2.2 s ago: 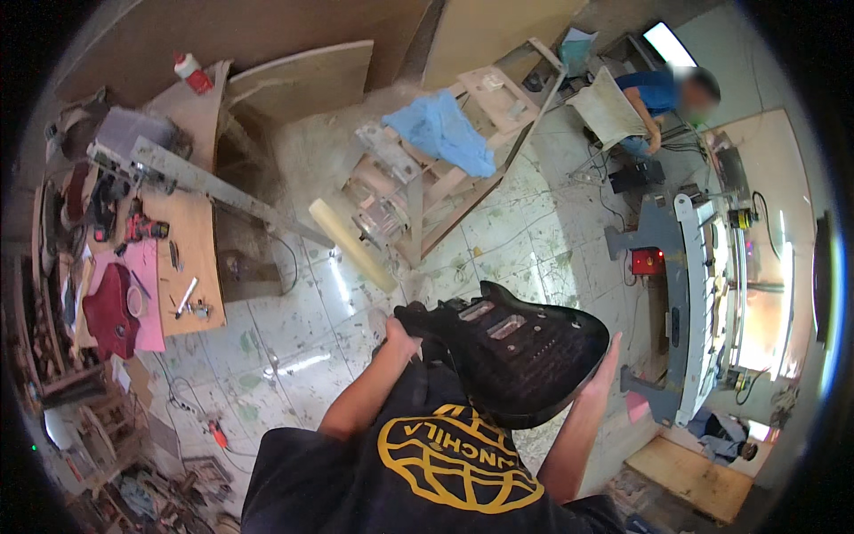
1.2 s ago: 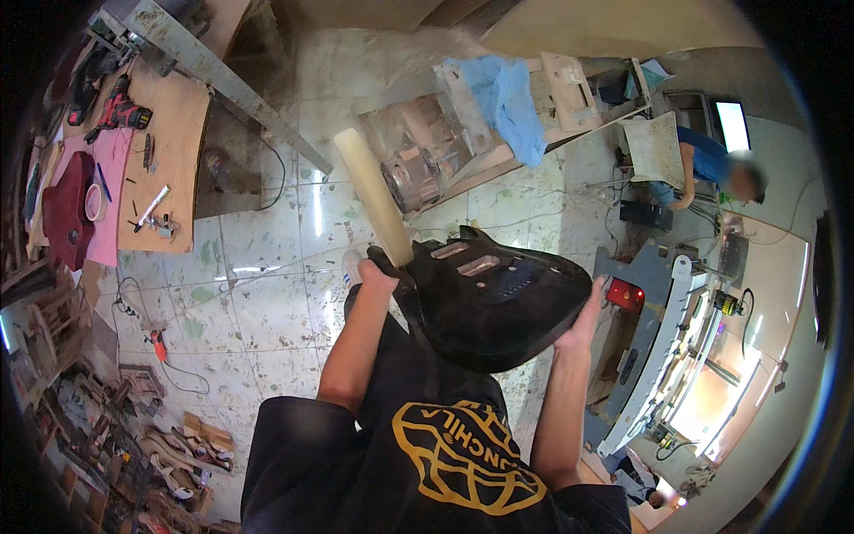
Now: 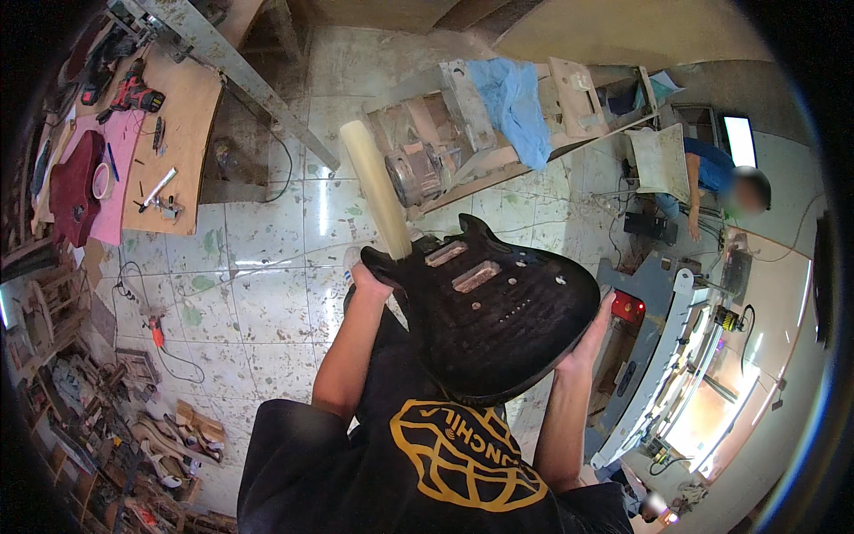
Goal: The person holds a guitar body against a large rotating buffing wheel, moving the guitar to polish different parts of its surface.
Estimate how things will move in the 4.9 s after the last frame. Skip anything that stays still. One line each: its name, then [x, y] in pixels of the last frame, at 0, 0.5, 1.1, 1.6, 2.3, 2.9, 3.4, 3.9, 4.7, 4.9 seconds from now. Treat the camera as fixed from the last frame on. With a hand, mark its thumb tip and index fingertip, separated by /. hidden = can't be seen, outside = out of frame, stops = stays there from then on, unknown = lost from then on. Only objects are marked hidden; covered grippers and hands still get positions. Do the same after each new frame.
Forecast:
black electric guitar body: [491, 304] [474, 308] [526, 323] [485, 290] [519, 313] [493, 298] [506, 309] [525, 317] [473, 301] [486, 304]
left hand: [366, 253]/[383, 240] [353, 254]/[371, 241] [401, 250]/[415, 242] [372, 241]/[389, 229] [398, 250]/[410, 238] [382, 244]/[396, 230] [391, 246]/[403, 233] [404, 247]/[416, 237] [352, 253]/[367, 236] [363, 253]/[379, 240]
right hand: [612, 293]/[574, 279] [594, 298]/[556, 284] [644, 333]/[615, 311] [597, 287]/[560, 272] [634, 317]/[606, 300] [604, 302]/[572, 288] [624, 314]/[595, 297] [639, 325]/[610, 304] [595, 288]/[552, 276] [607, 296]/[566, 282]

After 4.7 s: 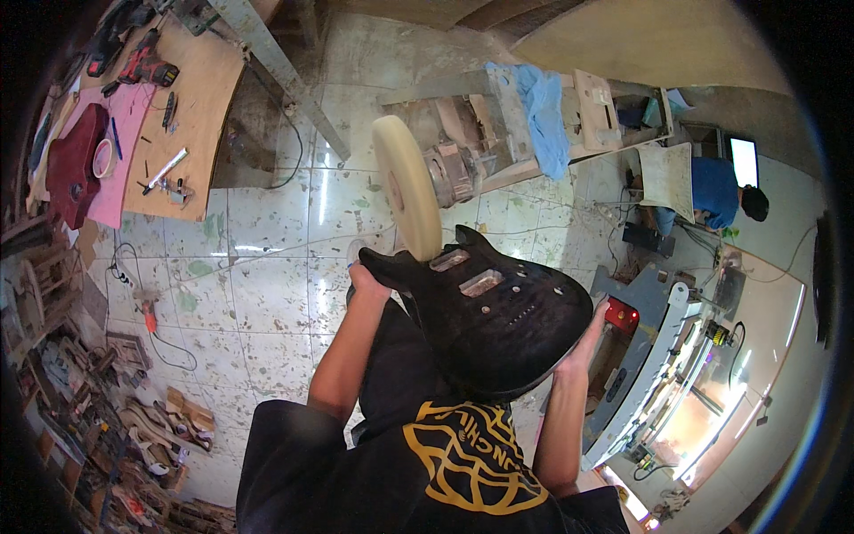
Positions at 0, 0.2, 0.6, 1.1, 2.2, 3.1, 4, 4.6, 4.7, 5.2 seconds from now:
black electric guitar body: [491, 307] [503, 311] [537, 324] [508, 300] [499, 292] [506, 305] [540, 328] [503, 297] [489, 288] [519, 299]
left hand: [367, 250]/[383, 235] [378, 252]/[395, 239] [413, 250]/[430, 238] [387, 243]/[407, 230] [376, 244]/[391, 231] [386, 245]/[401, 236] [412, 253]/[427, 242] [387, 239]/[402, 227] [376, 239]/[390, 227] [397, 244]/[412, 229]
right hand: [610, 303]/[570, 288] [621, 311]/[583, 295] [649, 340]/[620, 318] [618, 300]/[583, 287] [608, 287]/[575, 276] [620, 309]/[585, 293] [651, 344]/[623, 322] [613, 296]/[579, 283] [600, 282]/[566, 272] [626, 298]/[596, 287]

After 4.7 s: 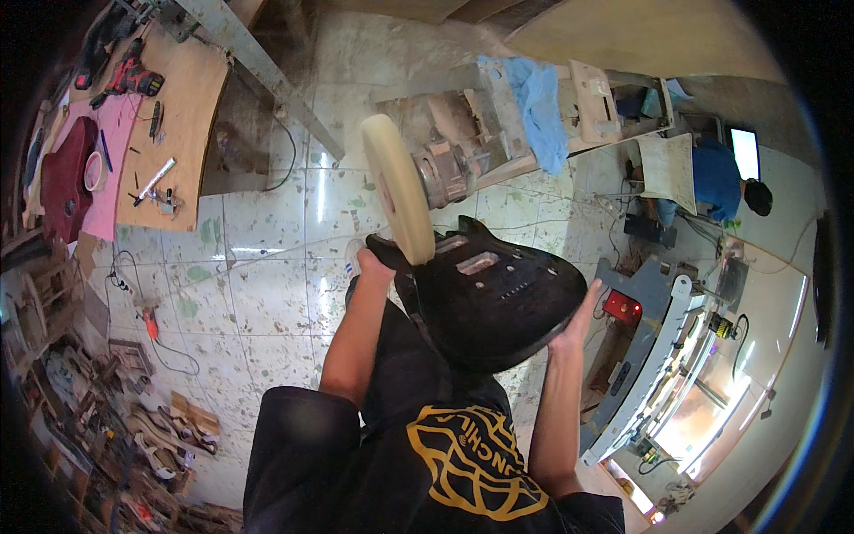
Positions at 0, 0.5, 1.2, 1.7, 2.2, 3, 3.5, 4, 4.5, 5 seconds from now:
black electric guitar body: [488, 288] [519, 299] [511, 295] [541, 317] [521, 305] [548, 359] [618, 412] [632, 442] [696, 466] [728, 384]
left hand: [373, 240]/[386, 227] [394, 244]/[408, 228] [388, 245]/[399, 231] [410, 250]/[422, 238] [390, 246]/[405, 232] [404, 286]/[422, 283] [490, 290]/[514, 289] [440, 362]/[593, 357] unknown
right hand: [602, 281]/[567, 271] [629, 297]/[598, 286] [619, 292]/[589, 283] [648, 319]/[619, 304] [632, 303]/[601, 290] [668, 382]/[638, 349] [672, 457]/[674, 407] [655, 463]/[676, 410] [649, 472]/[682, 417] [663, 471]/[697, 433]

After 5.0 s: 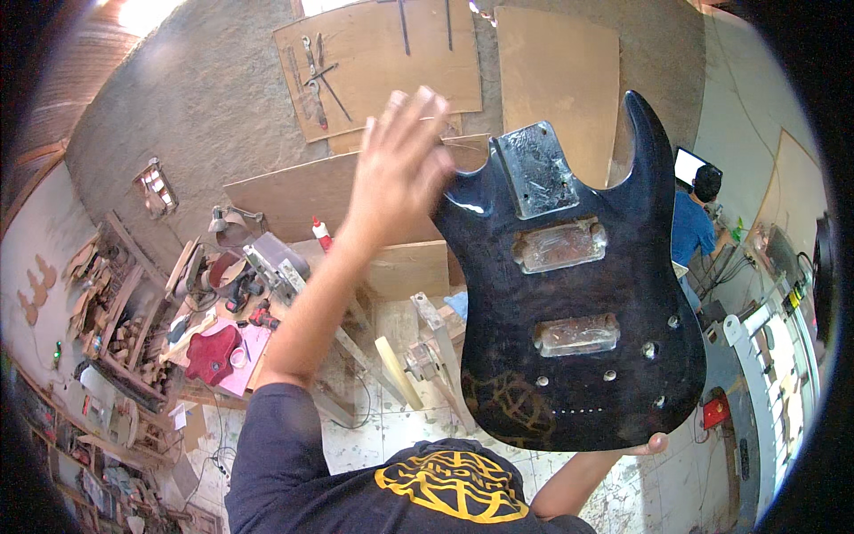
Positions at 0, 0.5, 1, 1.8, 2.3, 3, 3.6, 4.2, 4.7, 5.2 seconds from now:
black electric guitar body: [574, 304] [588, 286] [591, 254] [588, 311] [541, 415] [526, 437] [513, 424] [522, 420] [513, 424] [489, 427]
left hand: [451, 168]/[436, 108] [549, 323]/[572, 253] [561, 440]/[598, 390] [384, 179]/[444, 164] [402, 399]/[417, 405] [431, 438]/[446, 427] [429, 434]/[442, 425] [433, 429]/[442, 417] [422, 436]/[434, 425] [401, 450]/[415, 440]
right hand: [661, 433]/[667, 367] [673, 410]/[673, 351] [676, 387]/[672, 332] [680, 385]/[665, 345] [653, 380]/[623, 379] [608, 400]/[588, 401] [577, 377]/[559, 379] [594, 375]/[576, 377] [580, 378]/[563, 381] [544, 379]/[525, 383]

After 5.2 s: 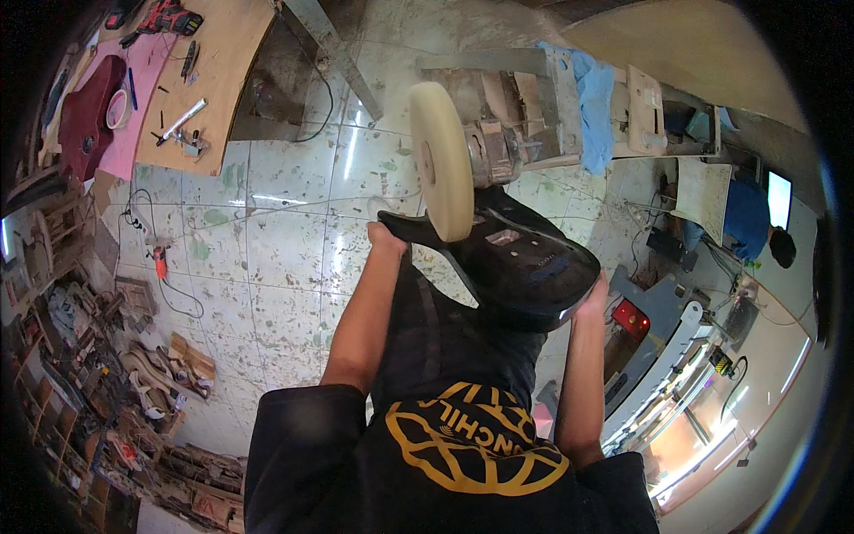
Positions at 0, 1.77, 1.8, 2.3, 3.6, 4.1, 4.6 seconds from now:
black electric guitar body: [507, 260] [508, 262] [505, 259] [473, 243] [370, 267] [394, 261] [449, 243]
left hand: [370, 217]/[391, 202] [359, 231]/[383, 217] [357, 230]/[381, 215] [333, 240]/[353, 228] [235, 306]/[251, 288] [255, 299]/[274, 276] [308, 272]/[322, 255]
right hand: [600, 267]/[579, 249] [596, 251]/[576, 241] [592, 249]/[572, 239] [552, 220]/[535, 215] [451, 218]/[428, 216] [471, 215]/[453, 214] [514, 206]/[500, 204]

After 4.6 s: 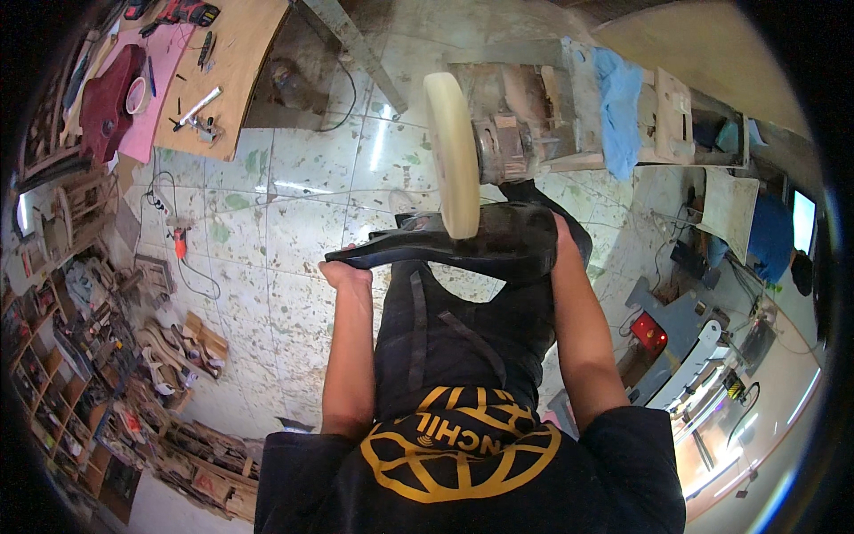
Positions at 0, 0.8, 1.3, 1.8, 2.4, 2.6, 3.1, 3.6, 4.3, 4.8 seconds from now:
black electric guitar body: [467, 240] [518, 253] [536, 264] [538, 261] [510, 254] [496, 249] [480, 257] [469, 263] [487, 293] [498, 311]
left hand: [321, 261]/[337, 245] [365, 241]/[382, 221] [382, 242]/[402, 229] [390, 233]/[409, 218] [367, 232]/[383, 212] [353, 233]/[367, 212] [331, 244]/[346, 229] [312, 251]/[326, 241] [322, 255]/[339, 249] [324, 264]/[343, 255]
right hand: [537, 205]/[522, 203] [597, 240]/[587, 238] [625, 261]/[615, 260] [623, 264]/[614, 262] [596, 243]/[585, 238] [579, 235]/[567, 229] [574, 232]/[555, 226] [569, 244]/[545, 236] [595, 275]/[583, 270] [614, 302]/[598, 295]

